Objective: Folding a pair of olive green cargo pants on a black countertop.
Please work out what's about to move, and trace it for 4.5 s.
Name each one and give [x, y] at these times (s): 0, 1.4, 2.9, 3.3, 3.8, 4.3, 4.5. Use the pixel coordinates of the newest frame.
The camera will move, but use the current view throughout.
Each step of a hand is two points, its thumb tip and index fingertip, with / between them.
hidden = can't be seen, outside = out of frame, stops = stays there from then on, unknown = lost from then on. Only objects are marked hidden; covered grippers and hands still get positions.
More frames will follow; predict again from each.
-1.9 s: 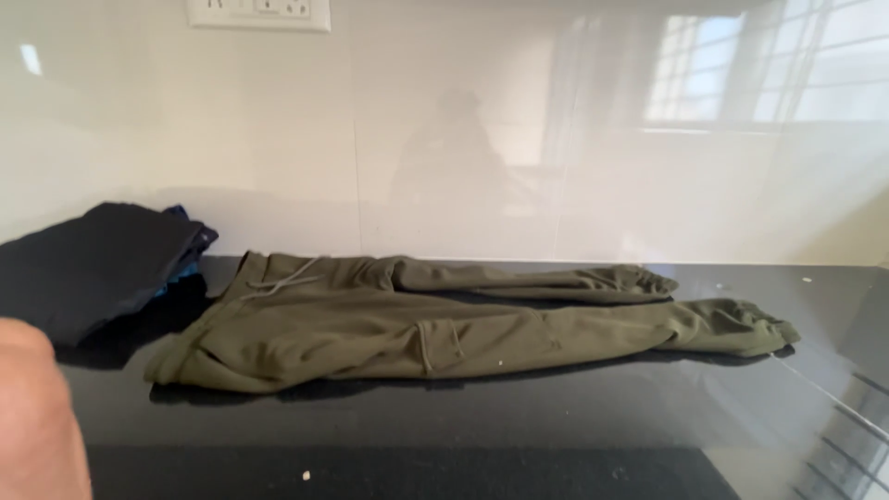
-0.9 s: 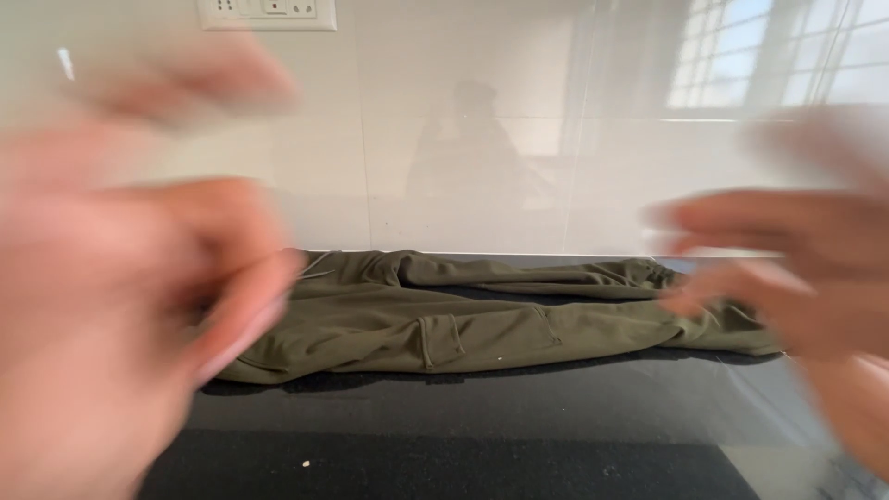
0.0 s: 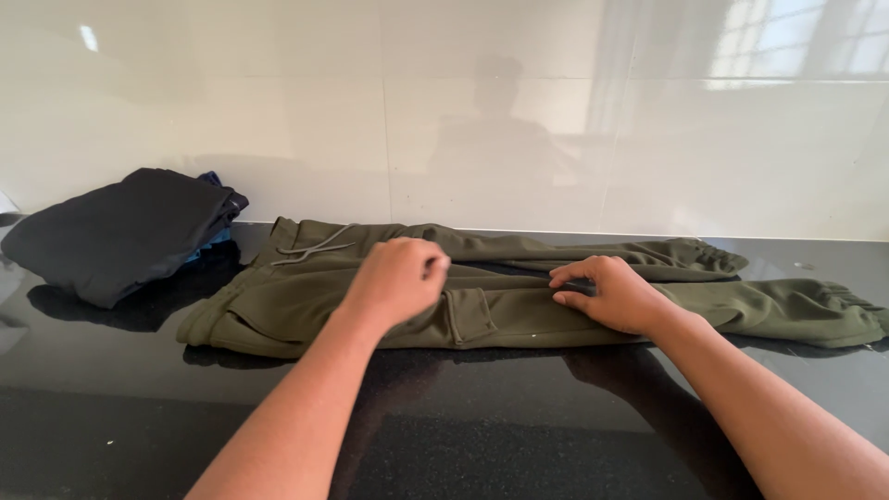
left hand: [442, 273]/[437, 281] [347, 185]/[372, 191] [283, 181]/[289, 202] [267, 279]/[239, 274] [256, 284]/[231, 284] [247, 291]/[233, 284] [236, 286]/[226, 274]
right hand: [555, 298]/[551, 286] [539, 305]/[554, 312] [539, 311]/[555, 316] [554, 314]/[573, 323] [547, 306]/[530, 261] [550, 305]/[542, 282] [580, 286]/[579, 247]

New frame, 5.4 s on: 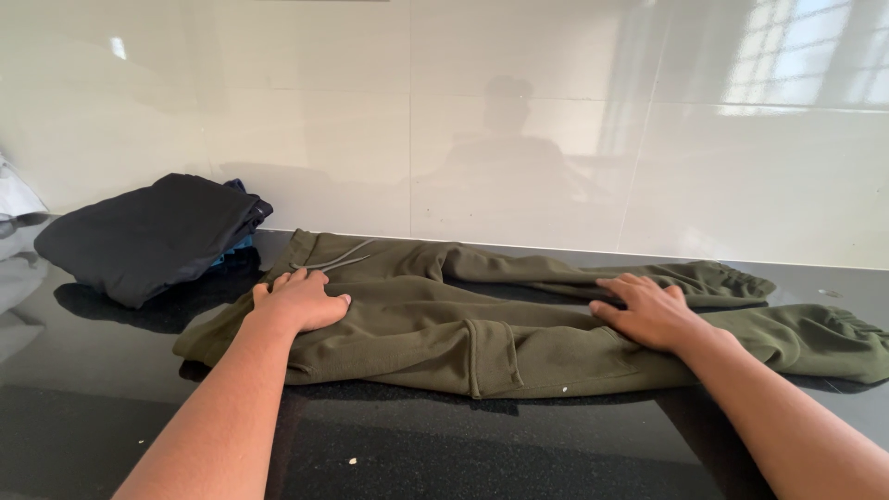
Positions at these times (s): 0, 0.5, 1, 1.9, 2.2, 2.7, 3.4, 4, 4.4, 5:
olive green cargo pants: [492, 314] [495, 330] [487, 333] [431, 344] [429, 338] [420, 338] [426, 338] [428, 340] [425, 338] [439, 336]
left hand: [341, 303]/[319, 276] [323, 276]/[298, 268] [336, 304]/[343, 279] [552, 299]/[544, 294] [535, 285]/[526, 282] [539, 280]/[534, 272] [537, 276]/[543, 262] [546, 303]/[563, 274] [534, 281]/[545, 271] [552, 278]/[551, 297]
right hand: [596, 305]/[604, 290] [636, 302]/[673, 309] [605, 328]/[618, 288] [739, 324]/[738, 310] [759, 299]/[788, 301] [784, 301]/[839, 305] [839, 271]/[858, 260] [848, 268]/[849, 271] [856, 264]/[834, 258] unknown

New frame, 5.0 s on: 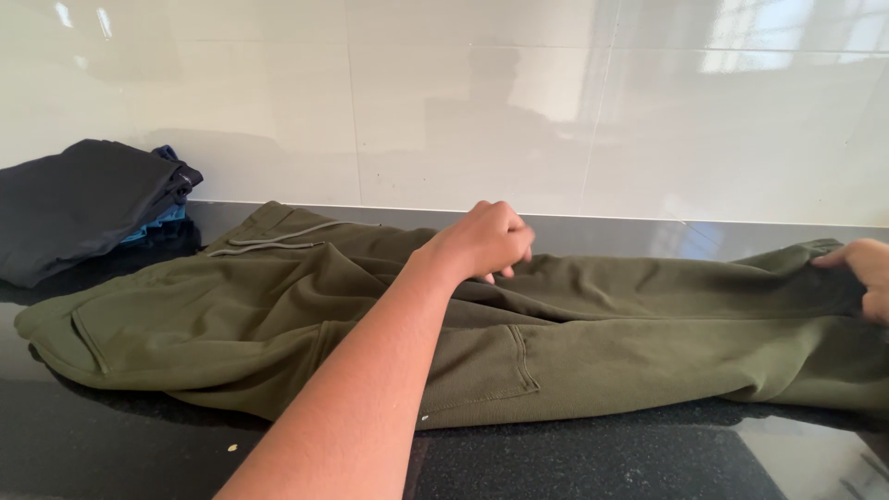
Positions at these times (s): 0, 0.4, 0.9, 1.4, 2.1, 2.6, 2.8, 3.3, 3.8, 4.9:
left hand: [517, 247]/[517, 269] [474, 272]/[496, 227] [490, 242]/[490, 244] [515, 262]/[495, 238] [494, 218]/[495, 200] [499, 260]/[494, 241] [503, 261]/[484, 235] [499, 256]/[478, 236] [498, 265]/[485, 240] [532, 304]/[539, 293]

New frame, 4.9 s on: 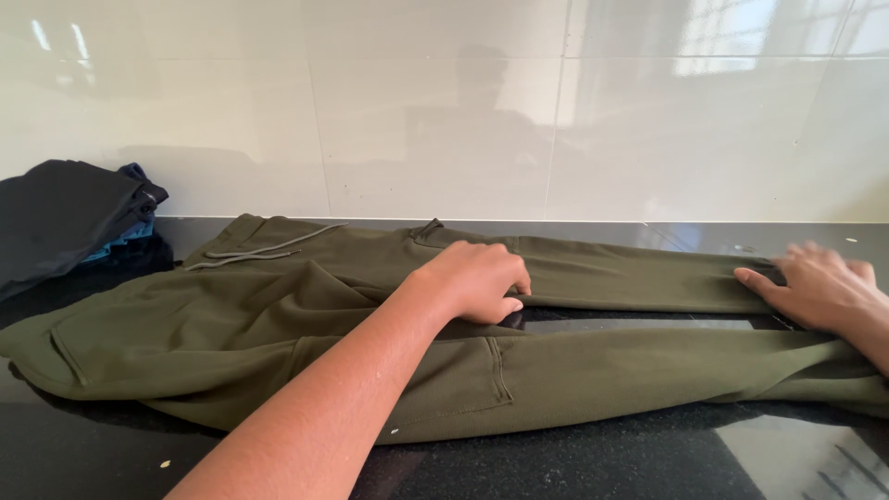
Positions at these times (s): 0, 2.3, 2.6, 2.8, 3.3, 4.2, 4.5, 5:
olive green cargo pants: [369, 328] [425, 315] [425, 312] [426, 315] [432, 316] [440, 312] stops
left hand: [514, 307]/[521, 296] [527, 325]/[513, 305] [528, 323]/[513, 305] [527, 325]/[512, 307] [517, 328]/[499, 312] [397, 290]/[375, 263] [398, 286]/[360, 276] [381, 270]/[369, 271]

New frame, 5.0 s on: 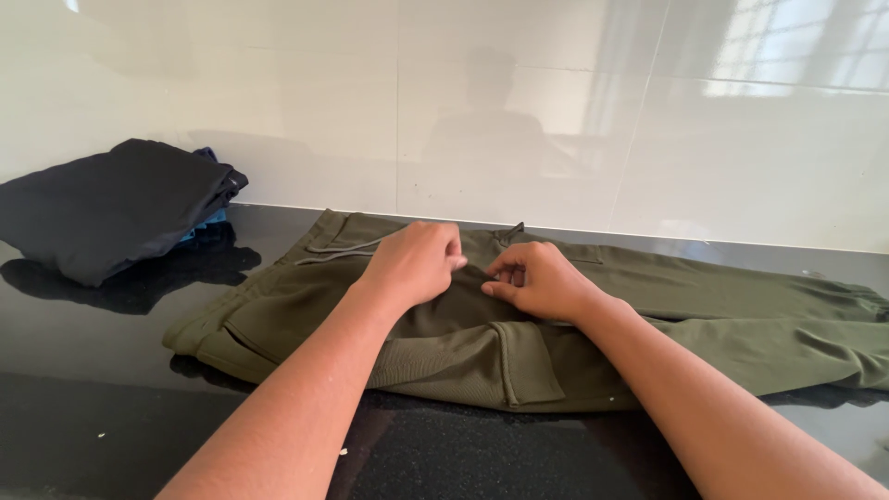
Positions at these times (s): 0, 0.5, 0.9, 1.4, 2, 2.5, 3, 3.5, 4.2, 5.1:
left hand: [460, 267]/[446, 267] [483, 269]/[477, 276] [459, 299]/[453, 285] [448, 269]/[450, 265] [442, 290]/[445, 288] [475, 299]/[443, 278] [459, 240]/[447, 256] [472, 238]/[443, 274] [465, 269]/[442, 271] [398, 280]/[377, 256]
right hand: [486, 292]/[491, 278] [482, 286]/[491, 286] [486, 303]/[478, 290] [486, 280]/[486, 275] [495, 271]/[497, 274] [497, 263]/[500, 265] [458, 291]/[483, 255] [470, 282]/[482, 282] [465, 286]/[480, 279] [446, 293]/[446, 233]

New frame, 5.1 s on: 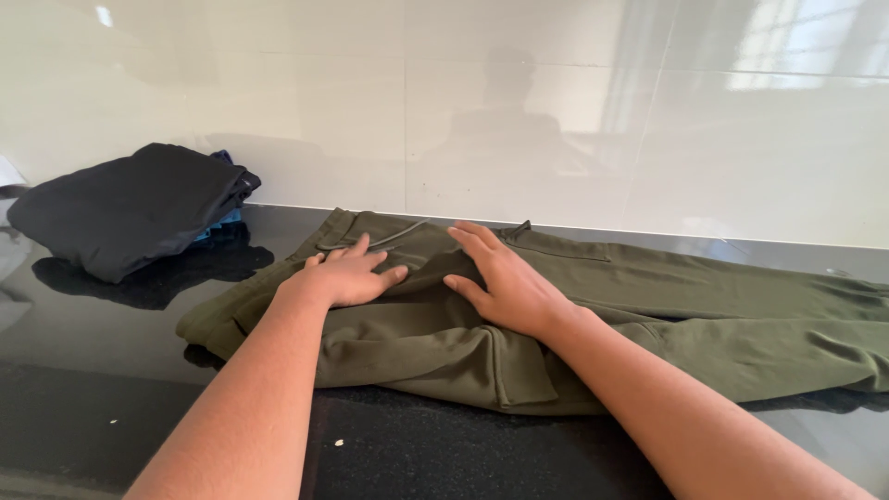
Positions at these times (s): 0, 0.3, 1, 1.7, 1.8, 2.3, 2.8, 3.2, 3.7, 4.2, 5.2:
left hand: [403, 276]/[383, 253] [290, 216]/[280, 223] [312, 269]/[272, 262] [285, 261]/[252, 267] [286, 269]/[252, 269] [290, 269]/[252, 267] [274, 277]/[241, 277] [280, 265]/[239, 289] [312, 296]/[321, 261] [325, 244]/[331, 242] [325, 237]/[309, 244]
right hand: [448, 288]/[449, 230] [446, 284]/[445, 214] [442, 307]/[438, 274] [442, 308]/[440, 276] [443, 309]/[441, 274] [412, 352]/[396, 301] stops

